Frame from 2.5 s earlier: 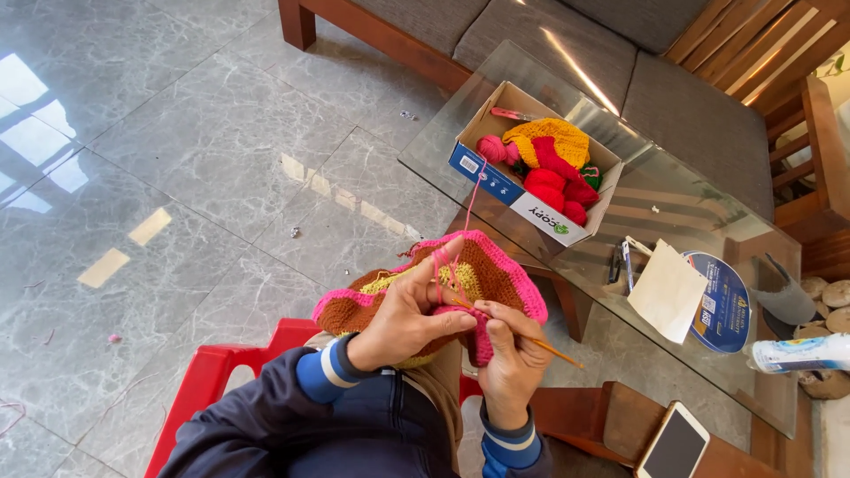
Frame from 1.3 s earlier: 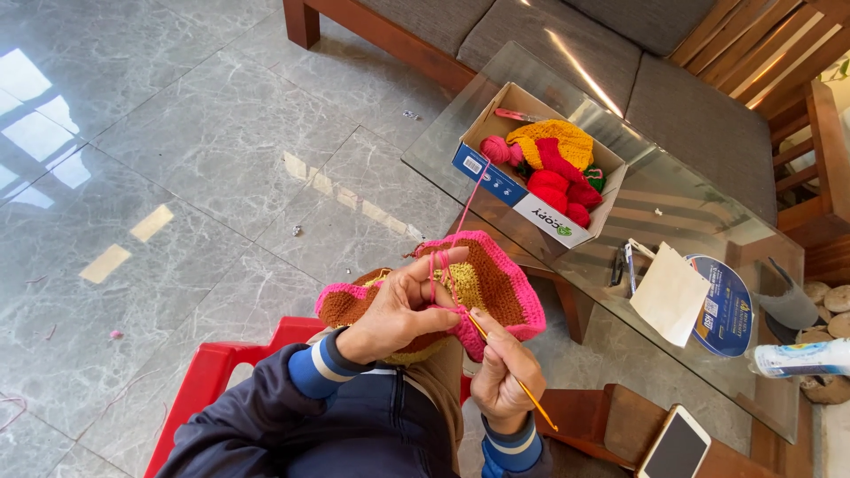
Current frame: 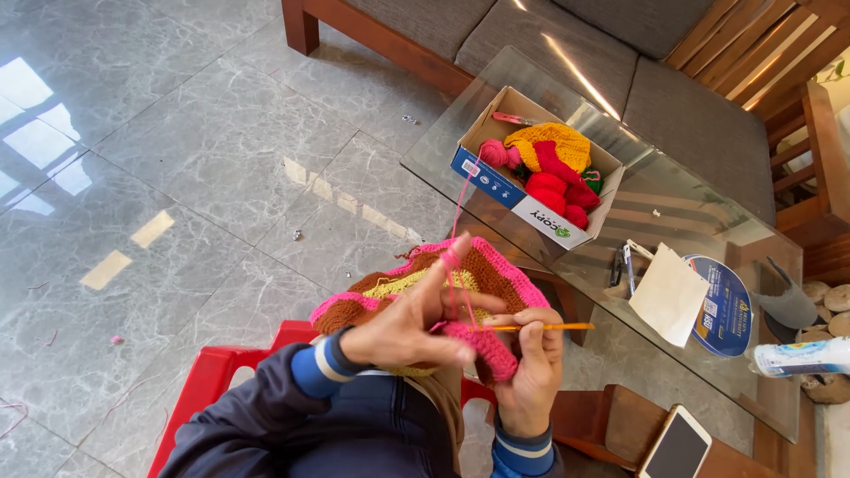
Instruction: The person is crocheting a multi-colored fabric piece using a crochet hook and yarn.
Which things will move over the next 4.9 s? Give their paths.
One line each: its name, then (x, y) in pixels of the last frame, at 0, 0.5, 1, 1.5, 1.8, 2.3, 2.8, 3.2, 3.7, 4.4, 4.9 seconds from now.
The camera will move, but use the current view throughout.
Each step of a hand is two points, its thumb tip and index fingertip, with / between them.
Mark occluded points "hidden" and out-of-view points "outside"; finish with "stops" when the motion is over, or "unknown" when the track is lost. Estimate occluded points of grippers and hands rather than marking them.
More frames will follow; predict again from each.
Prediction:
orange crochet hook: (531, 327) (497, 367) (514, 372) (527, 370) (516, 370) (515, 331) (535, 325) (517, 356) (524, 320) (532, 334) (498, 363)
left hand: (462, 354)/(467, 237) (478, 327)/(458, 237) (458, 316)/(473, 254) (455, 327)/(481, 282) (452, 329)/(482, 284) (476, 334)/(482, 264) (419, 303)/(441, 295) (472, 332)/(453, 233) (456, 328)/(462, 248) (456, 323)/(462, 255) (450, 310)/(457, 257)
right hand: (534, 327)/(520, 321) (480, 340)/(480, 332) (503, 356)/(503, 342) (517, 358)/(514, 347) (506, 357)/(500, 345) (504, 323)/(495, 318) (535, 322)/(520, 322) (496, 324)/(496, 309) (521, 315)/(506, 309) (516, 325)/(504, 320) (482, 344)/(480, 334)

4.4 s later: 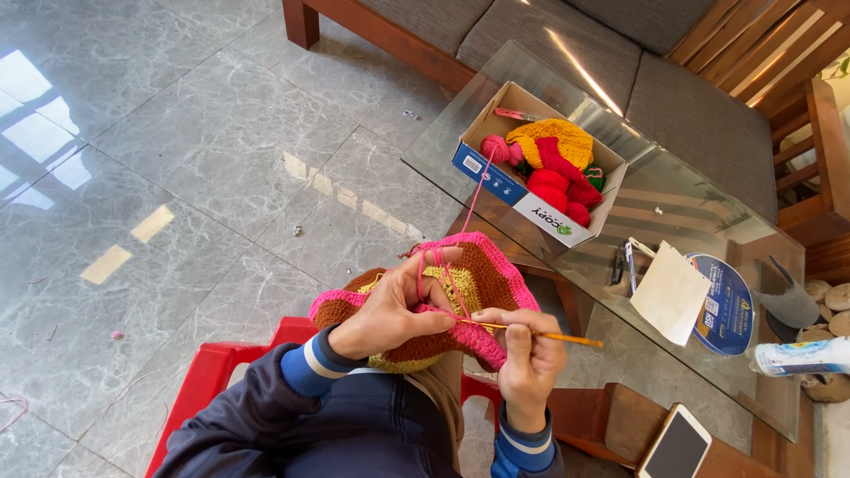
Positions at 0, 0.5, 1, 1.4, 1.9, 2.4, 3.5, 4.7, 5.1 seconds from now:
pink, brown and yellow crocheted fabric: (437, 297) (436, 297) (439, 299) (438, 295) (437, 297) (444, 320) (432, 300) (437, 303) (420, 301)
orange crochet hook: (533, 332) (498, 361) (504, 332) (509, 347) (519, 328) (522, 357) (522, 350) (534, 350) (513, 319)
left hand: (456, 320)/(462, 253) (450, 308)/(457, 254) (467, 321)/(472, 263) (465, 318)/(469, 253) (467, 323)/(476, 285) (452, 311)/(445, 306) (465, 335)/(468, 239) (441, 332)/(470, 307) (474, 322)/(485, 274)
right hand: (516, 323)/(504, 318) (482, 342)/(481, 332) (496, 321)/(492, 313) (492, 326)/(489, 316) (512, 320)/(501, 319) (526, 349)/(508, 352) (508, 336)/(503, 328) (535, 347)/(520, 339) (509, 312)/(496, 309)

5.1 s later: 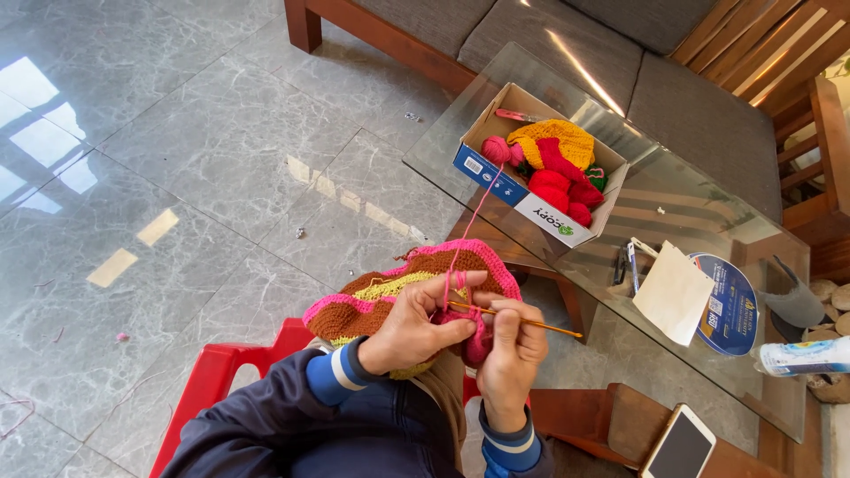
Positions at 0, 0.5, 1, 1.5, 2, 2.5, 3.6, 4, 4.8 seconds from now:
pink, brown and yellow crocheted fabric: (422, 301) (430, 312) (427, 302) (430, 303) (421, 301) (420, 298) (430, 303) (433, 307) (443, 320)
orange crochet hook: (515, 319) (518, 315) (528, 333) (531, 334) (516, 316) (489, 342) (495, 362) (534, 352) (519, 333)
left hand: (476, 322)/(487, 274) (447, 292)/(447, 279) (477, 331)/(472, 246) (456, 339)/(487, 273) (480, 321)/(473, 252) (478, 323)/(468, 247) (462, 314)/(469, 265) (454, 314)/(457, 303) (443, 294)/(434, 300)
right hand: (511, 312)/(498, 309) (515, 311)/(505, 314) (517, 323)/(506, 318) (527, 330)/(515, 326) (519, 312)/(505, 311) (482, 332)/(487, 318) (488, 337)/(482, 322) (527, 343)/(518, 337) (522, 326)/(507, 332)

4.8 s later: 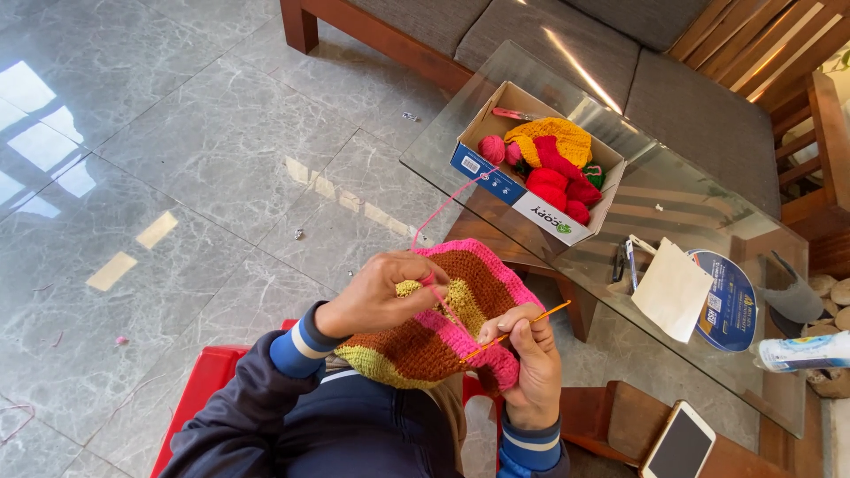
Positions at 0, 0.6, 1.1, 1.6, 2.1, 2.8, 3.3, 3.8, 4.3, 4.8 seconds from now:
pink, brown and yellow crocheted fabric: (441, 319) (425, 295) (431, 304) (425, 297) (429, 304) (432, 306) (426, 307) stops
orange crochet hook: (517, 331) (491, 352) (536, 354) (508, 340) (526, 366) (533, 361) (522, 322) (522, 334) (534, 331) (505, 372)
left hand: (440, 292)/(431, 298) (478, 328)/(474, 256) (455, 323)/(454, 305) (483, 330)/(460, 245) (456, 326)/(474, 250) (440, 329)/(478, 284) (463, 335)/(477, 260) (465, 330)/(479, 269) (453, 322)/(470, 280) (455, 317)/(469, 279)
right hand: (520, 323)/(505, 330) (479, 334)/(484, 323) (532, 343)/(521, 345) (494, 328)/(490, 316) (517, 357)/(512, 343) (530, 352)/(518, 346) (513, 315)/(500, 317) (519, 329)/(512, 316) (525, 322)/(510, 321) (481, 353)/(482, 339)

